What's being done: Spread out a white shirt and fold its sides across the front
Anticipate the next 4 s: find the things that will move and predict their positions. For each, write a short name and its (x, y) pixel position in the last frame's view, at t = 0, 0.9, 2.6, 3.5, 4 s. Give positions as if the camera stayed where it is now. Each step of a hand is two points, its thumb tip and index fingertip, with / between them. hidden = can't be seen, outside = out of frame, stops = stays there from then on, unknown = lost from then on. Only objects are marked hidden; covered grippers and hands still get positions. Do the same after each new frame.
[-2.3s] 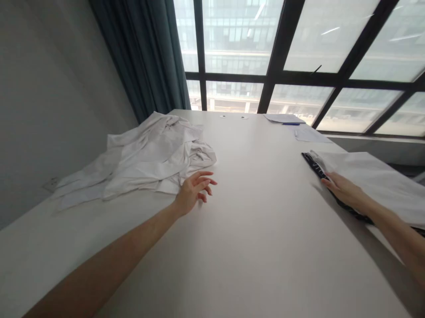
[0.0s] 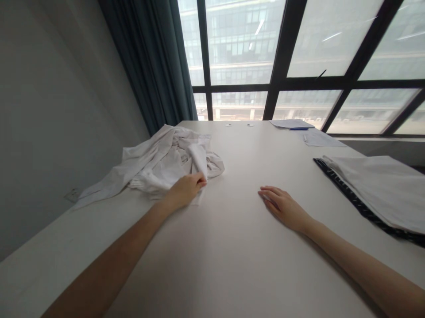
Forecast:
white button-up shirt: (179, 166) (198, 181) (217, 173) (217, 178) (219, 180)
left hand: (205, 182)/(204, 186) (197, 181)/(200, 181) (191, 159)/(186, 172) (197, 164)/(197, 170) (197, 172)/(201, 170)
right hand: (265, 201)/(258, 195) (265, 201)/(257, 194) (328, 168)/(323, 171) (268, 200)/(258, 188) (276, 190)/(273, 190)

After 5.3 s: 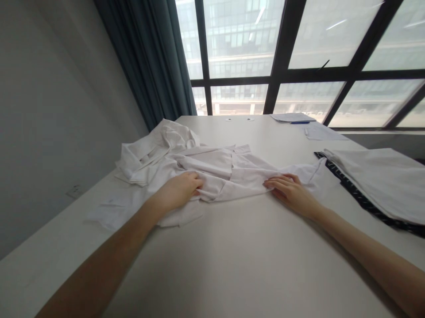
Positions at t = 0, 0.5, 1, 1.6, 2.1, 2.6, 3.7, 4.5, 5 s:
white button-up shirt: (219, 177) (220, 179) (221, 184) (222, 184) (222, 186) (223, 186) (224, 193) (228, 201) (228, 202)
left hand: (200, 192)/(198, 193) (201, 162)/(198, 168) (211, 179)/(207, 184) (214, 191)/(204, 201) (198, 186)/(192, 187) (192, 195)/(198, 175) (195, 184)/(191, 169) (167, 198)/(159, 200) (176, 194)/(171, 200)
right hand: (273, 190)/(264, 188) (291, 171)/(287, 169) (260, 208)/(247, 203) (280, 180)/(279, 182) (293, 172)/(291, 173) (305, 171)/(298, 166) (285, 172)/(283, 181) (311, 187)/(309, 190) (299, 199)/(300, 196)

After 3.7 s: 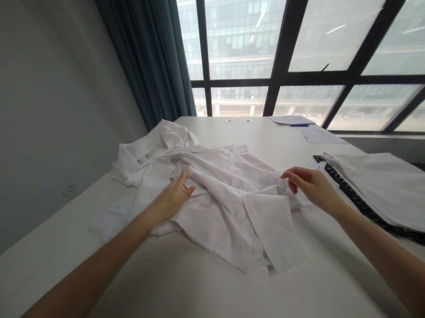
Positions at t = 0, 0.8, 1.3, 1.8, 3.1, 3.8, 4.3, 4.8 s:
white button-up shirt: (222, 196) (227, 205) (227, 206) (226, 205) (226, 201) (224, 202) (225, 196) (226, 196)
left hand: (193, 187)/(189, 171) (164, 201)/(156, 203) (173, 198)/(168, 203) (163, 189)/(153, 198) (162, 188)/(156, 174) (221, 264)/(230, 267) (203, 216)/(205, 216) (201, 218)/(204, 218)
right hand: (284, 177)/(282, 185) (311, 192)/(309, 195) (299, 204)/(299, 201) (306, 199)/(313, 202) (302, 206)/(306, 201) (296, 205)/(293, 195) (288, 227)/(282, 223) (306, 210)/(301, 210)

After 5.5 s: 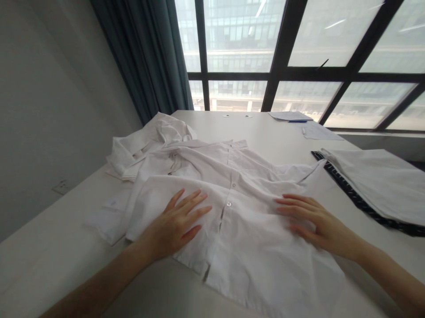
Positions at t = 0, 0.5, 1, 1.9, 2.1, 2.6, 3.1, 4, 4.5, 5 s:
white button-up shirt: (229, 205) (231, 209) (230, 202) (231, 194) (235, 193) (231, 192) (233, 192) (232, 191) (232, 192) (232, 195)
left hand: (197, 221)/(212, 212) (205, 261)/(224, 234) (188, 140)/(192, 139) (198, 134)/(195, 134) (195, 140)/(192, 141) (190, 132)/(193, 131) (205, 148)/(205, 145) (214, 135)/(216, 132) (227, 153)/(225, 147) (248, 161)/(247, 155)
right hand: (289, 228)/(277, 214) (298, 207)/(291, 205) (273, 160)/(272, 163) (271, 150)/(275, 157) (276, 148)/(279, 153) (265, 149)/(267, 159) (260, 158)/(265, 155) (262, 142)/(257, 143) (259, 151)/(256, 147) (311, 164)/(315, 165)

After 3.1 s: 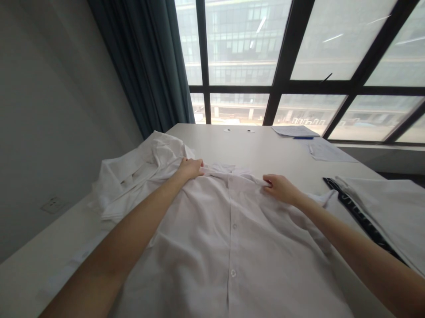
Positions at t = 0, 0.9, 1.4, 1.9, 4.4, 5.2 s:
left hand: (203, 173)/(203, 169) (213, 159)/(216, 154) (228, 178)/(226, 170) (251, 191)/(250, 182) (254, 196)/(253, 183) (226, 179)/(223, 172)
right hand: (266, 190)/(272, 188) (267, 167)/(261, 167) (263, 176)/(260, 171) (326, 197)/(330, 198) (280, 180)/(279, 176) (258, 180)/(254, 174)

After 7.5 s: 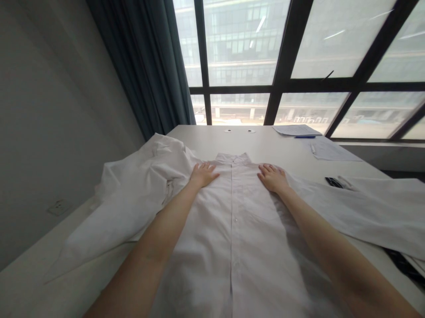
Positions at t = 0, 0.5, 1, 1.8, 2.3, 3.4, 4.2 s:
white button-up shirt: (234, 223) (233, 228) (232, 243) (236, 273) (235, 259) (234, 267) (235, 271)
left hand: (219, 173)/(215, 166) (216, 192)/(219, 183) (157, 232)/(160, 219) (126, 273)/(139, 223) (112, 301)/(126, 276) outside outside
right hand: (260, 172)/(260, 166) (264, 192)/(261, 182) (332, 263)/(329, 249) outside/(350, 301) unknown

